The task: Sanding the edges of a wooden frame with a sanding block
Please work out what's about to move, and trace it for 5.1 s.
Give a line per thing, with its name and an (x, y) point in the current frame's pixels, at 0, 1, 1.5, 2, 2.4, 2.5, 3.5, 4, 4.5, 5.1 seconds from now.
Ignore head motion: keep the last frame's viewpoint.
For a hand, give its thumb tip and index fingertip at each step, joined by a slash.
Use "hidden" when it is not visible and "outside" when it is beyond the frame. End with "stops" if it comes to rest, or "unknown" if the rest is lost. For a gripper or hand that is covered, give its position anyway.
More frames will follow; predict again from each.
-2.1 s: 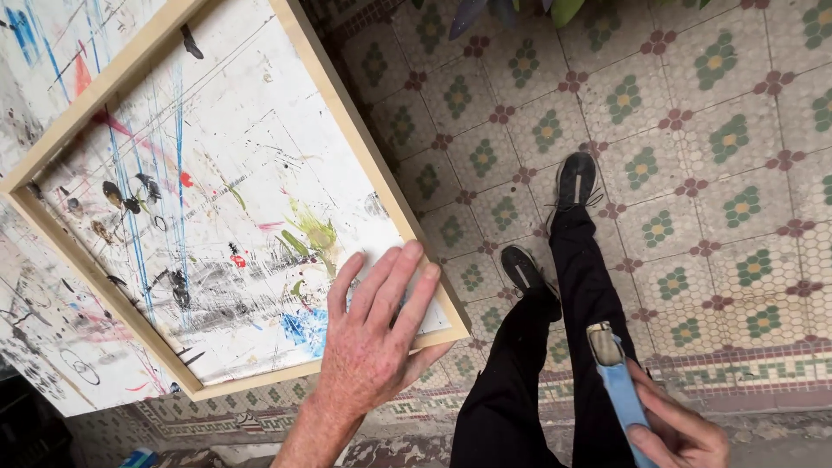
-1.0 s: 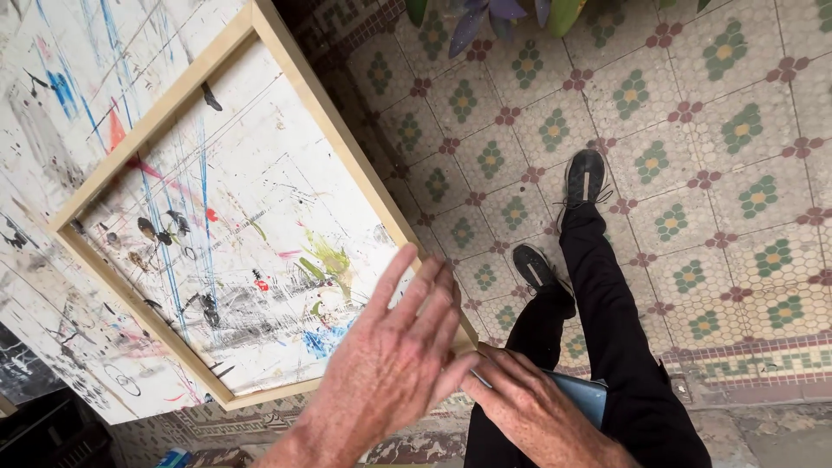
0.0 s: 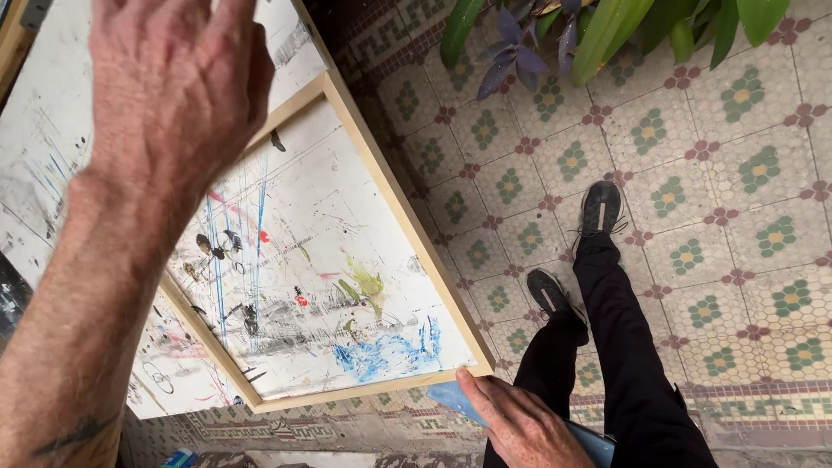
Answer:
blue sanding block: (520, 423) (567, 435) (546, 440) (480, 290) (457, 242) (453, 245) (457, 274) (444, 254) (522, 372) (462, 241)
right hand: (498, 418)/(462, 372) (494, 418)/(474, 382) (528, 460)/(495, 428) (482, 303)/(489, 251) (459, 275)/(470, 212) (456, 273)/(464, 212) (455, 309)/(479, 246) (439, 264)/(444, 212) (506, 365)/(535, 306) (462, 283)/(479, 225)

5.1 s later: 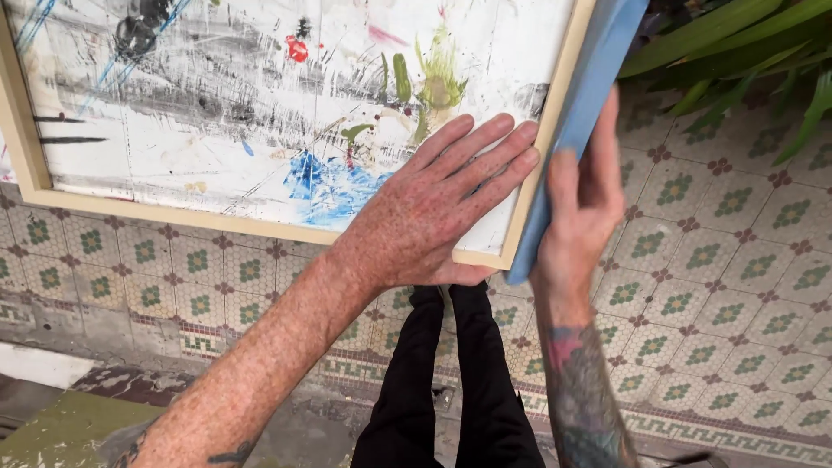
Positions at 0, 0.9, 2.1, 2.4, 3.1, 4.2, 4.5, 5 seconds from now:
blue sanding block: (580, 130) (500, 281) (503, 219) (498, 258) (545, 175) (556, 177) (590, 64) (526, 237)
left hand: (492, 291)/(534, 163) (492, 283)/(506, 166) (483, 277)/(499, 167) (485, 280)/(502, 168) (504, 278)/(522, 165) (493, 280)/(532, 155) stops
right hand: (555, 174)/(600, 125) (488, 286)/(518, 251) (492, 246)/(518, 209) (487, 266)/(520, 231) (547, 175)/(579, 117) (555, 178)/(600, 125) (573, 96)/(622, 33) (516, 222)/(572, 171)

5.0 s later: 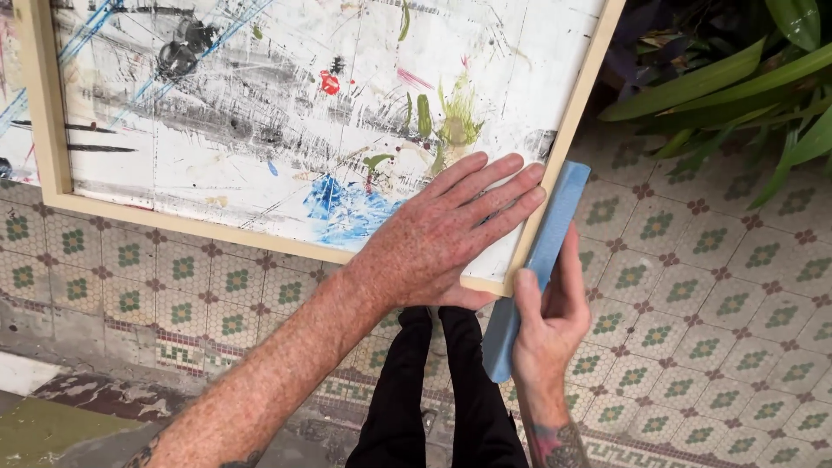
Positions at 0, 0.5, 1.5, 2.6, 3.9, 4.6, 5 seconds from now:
blue sanding block: (536, 266) (581, 159) (525, 283) (522, 197) (501, 273) (514, 211) (517, 206)
left hand: (498, 309)/(543, 191) (494, 304)/(546, 191) (506, 299)/(530, 192) (491, 297)/(511, 189) (485, 300)/(507, 192) stops
right hand: (528, 252)/(581, 208) (564, 182)/(610, 138) (521, 278)/(552, 236) (508, 233)/(544, 199) (488, 285)/(520, 253) (504, 235)/(537, 199) (507, 233)/(538, 198)

